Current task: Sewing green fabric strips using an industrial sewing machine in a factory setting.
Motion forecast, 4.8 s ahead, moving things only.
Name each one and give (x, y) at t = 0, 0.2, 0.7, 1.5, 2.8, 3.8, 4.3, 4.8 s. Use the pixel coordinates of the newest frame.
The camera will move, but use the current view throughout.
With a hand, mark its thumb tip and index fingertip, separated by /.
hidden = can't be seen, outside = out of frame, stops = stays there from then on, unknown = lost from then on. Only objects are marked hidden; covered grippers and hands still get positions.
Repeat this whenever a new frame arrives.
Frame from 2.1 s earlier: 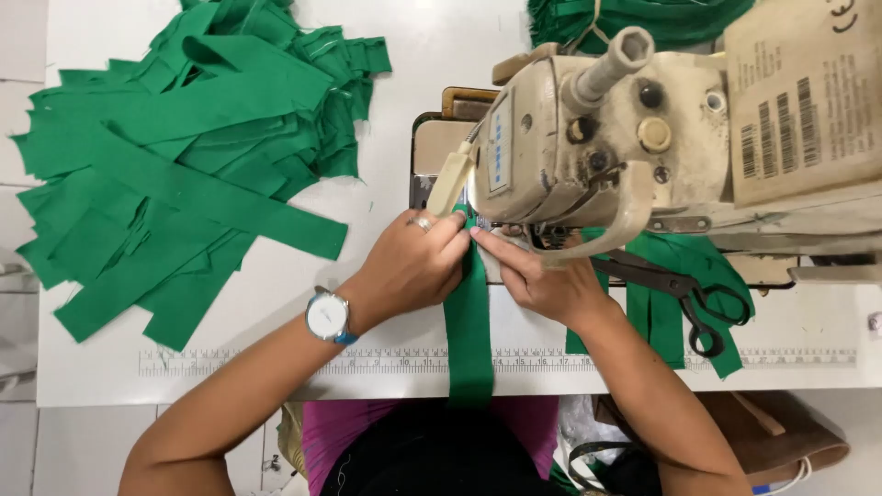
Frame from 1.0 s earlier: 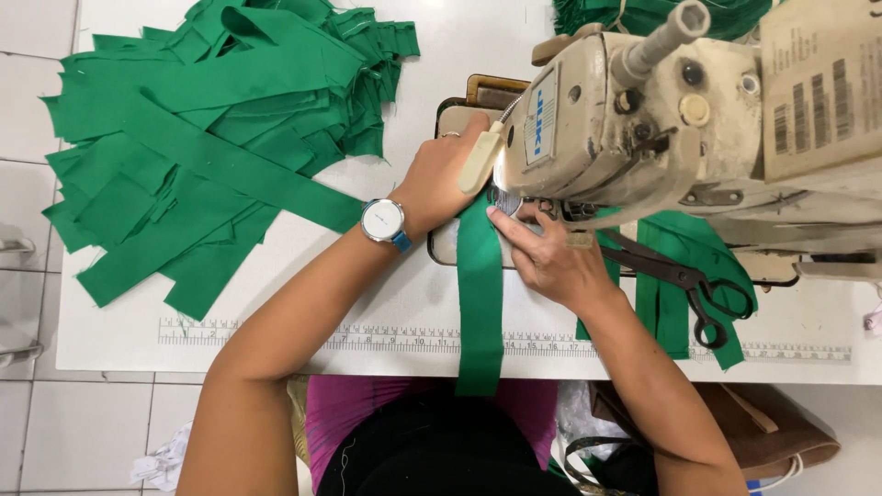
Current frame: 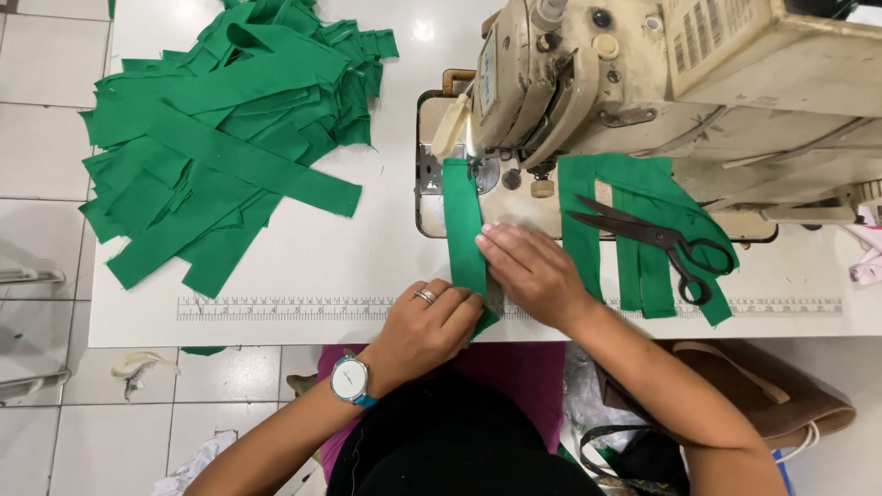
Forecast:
green fabric strip: (464, 251) (466, 251) (467, 274) (465, 226) (459, 172) (459, 158) (452, 124) (450, 110)
left hand: (480, 310)/(479, 301) (481, 305)/(480, 299) (476, 249)/(490, 230) (470, 205)/(473, 199) (468, 229)/(482, 216) (471, 241)/(481, 230) (465, 235)/(474, 225) (458, 220)/(473, 201)
right hand: (483, 258)/(472, 239) (490, 266)/(470, 252) (478, 279)/(475, 274) (474, 242)/(474, 244) (476, 256)/(480, 259) (485, 263)/(478, 253) (478, 253)/(472, 241) (493, 219)/(487, 207)

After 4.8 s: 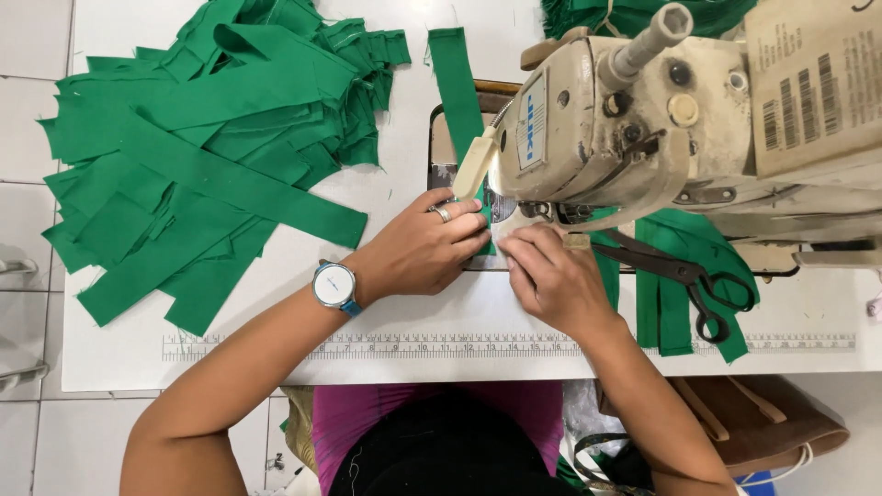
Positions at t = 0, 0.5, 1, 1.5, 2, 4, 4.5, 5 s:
green fabric strip: (464, 134) (460, 123) (460, 118) (460, 107) (461, 95) (427, 89) (389, 92) (394, 135)
black scissors: (685, 271) (685, 271) (685, 271) (685, 271) (685, 271) (685, 271) (685, 271) (655, 258)
left hand: (468, 254)/(486, 236) (463, 266)/(478, 250) (468, 264)/(496, 231) (467, 253)/(485, 227) (467, 238)/(481, 210) (478, 216)/(465, 155) (453, 194)/(415, 145) (441, 241)/(420, 216)
right hand: (508, 259)/(501, 245) (508, 263)/(489, 233) (500, 273)/(487, 252) (500, 262)/(483, 233) (500, 254)/(485, 218) unknown

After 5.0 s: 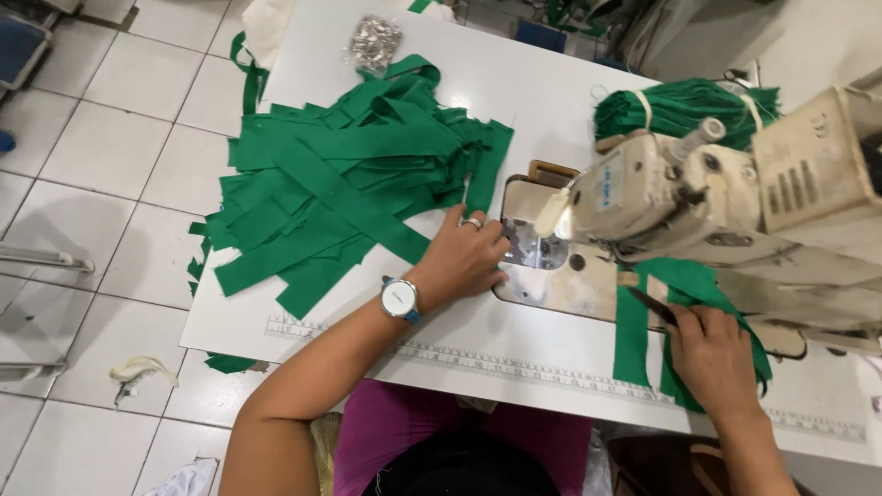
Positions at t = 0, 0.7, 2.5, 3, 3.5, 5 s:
black scissors: (678, 321) (630, 342) hidden hidden hidden (843, 396)
green zipper panel: hidden hidden hidden (238, 357) (169, 402) (530, 392)
left hand: (504, 274)/(493, 250) (488, 262)/(486, 256) (265, 361)/(265, 359) (230, 365)/(236, 380) (177, 404)/(175, 399) (515, 414)/(537, 394)
right hand: (672, 329)/(678, 306) (568, 315)/(584, 305) unknown

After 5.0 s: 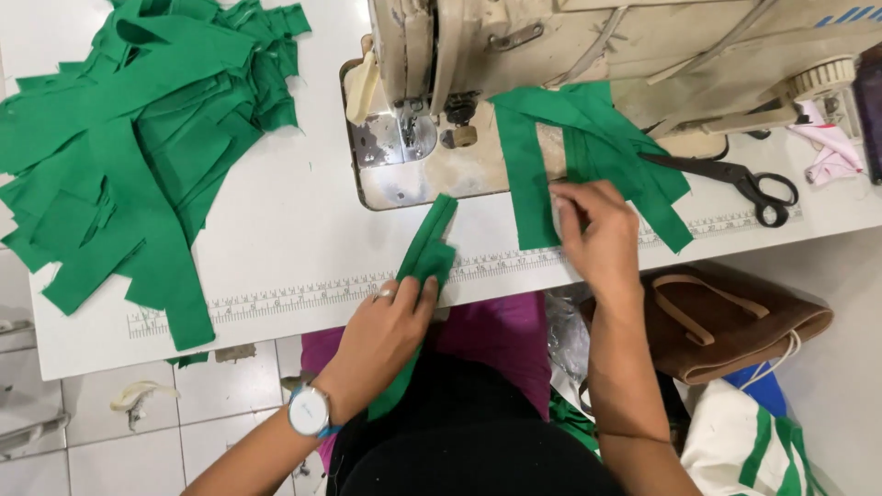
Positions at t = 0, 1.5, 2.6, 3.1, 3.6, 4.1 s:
green zipper panel: (413, 282) (423, 221) (426, 228) (398, 237) (386, 209) (386, 209)
left hand: (417, 308)/(433, 282) (432, 253)/(441, 238) (428, 262)/(446, 246) (376, 240)/(378, 211) (461, 288)/(431, 216) (446, 266)/(449, 219)
right hand: (560, 201)/(548, 187) (496, 327)/(461, 309) (477, 255)/(468, 243) (540, 196)/(541, 165) (520, 249)/(498, 243) (507, 243)/(497, 231)

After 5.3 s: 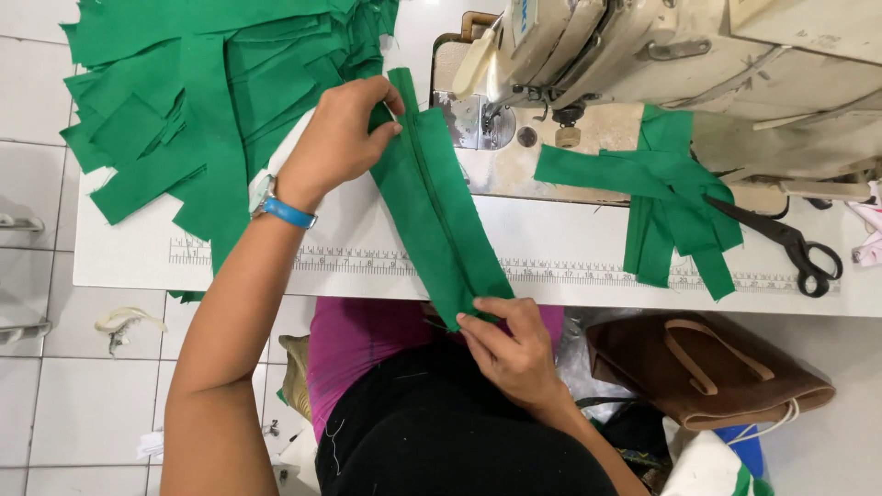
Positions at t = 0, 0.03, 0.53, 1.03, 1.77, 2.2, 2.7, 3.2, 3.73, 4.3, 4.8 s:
green fabric strip: (418, 220) (418, 219) (420, 221) (427, 206) (445, 229) (444, 236) (444, 232) (442, 236) (443, 233) (431, 239) (350, 216)
left hand: (394, 129)/(394, 116) (396, 128)/(397, 110) (400, 126)/(404, 95) (383, 101)/(389, 77) (243, 173)/(233, 126) unknown
right hand: (463, 321)/(464, 316) (462, 321)/(462, 317) (457, 315)/(453, 313) (500, 300)/(490, 297) (545, 277)/(555, 253) (545, 279)/(561, 244) (543, 277)/(561, 240) (541, 279)/(559, 241) (542, 289)/(556, 256) (557, 280)/(552, 274) (600, 174)/(605, 148)

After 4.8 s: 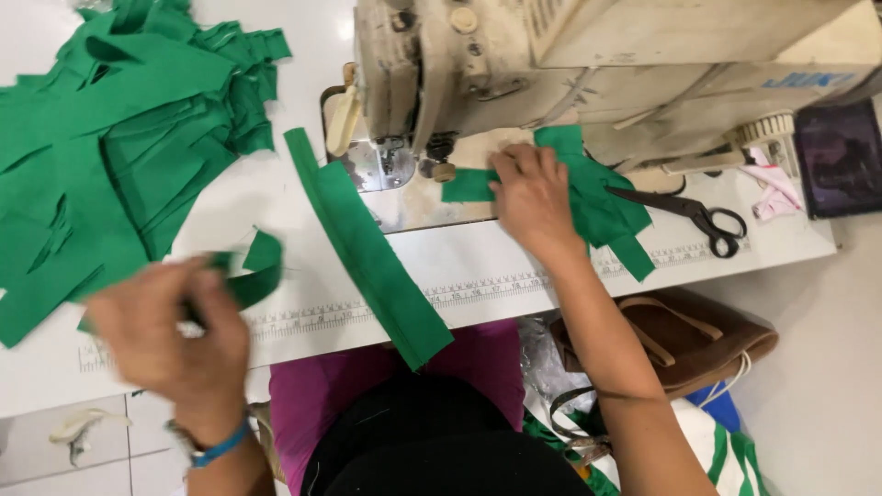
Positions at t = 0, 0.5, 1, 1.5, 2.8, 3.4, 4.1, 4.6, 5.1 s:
green fabric strip: (241, 287) (167, 303) stops
green fabric strip: (503, 186) (450, 251) (341, 284) (349, 282) (424, 309) (420, 320) (408, 335) (397, 345) (348, 327)
left hand: (212, 268)/(210, 258) (387, 256)/(387, 231) (283, 198)/(273, 184) (304, 193)/(299, 181) (318, 359)/(326, 354) (380, 379)/(380, 384) (399, 321)/(388, 289) (344, 293)/(347, 291) (207, 279)/(218, 278)
right hand: (497, 187)/(495, 162) (396, 237)/(395, 234) (403, 340)/(381, 322) (391, 345)/(372, 342) (472, 276)/(473, 282) (455, 267)/(459, 286) (423, 311)/(428, 331) (407, 354)/(404, 329) (433, 366)/(423, 340)

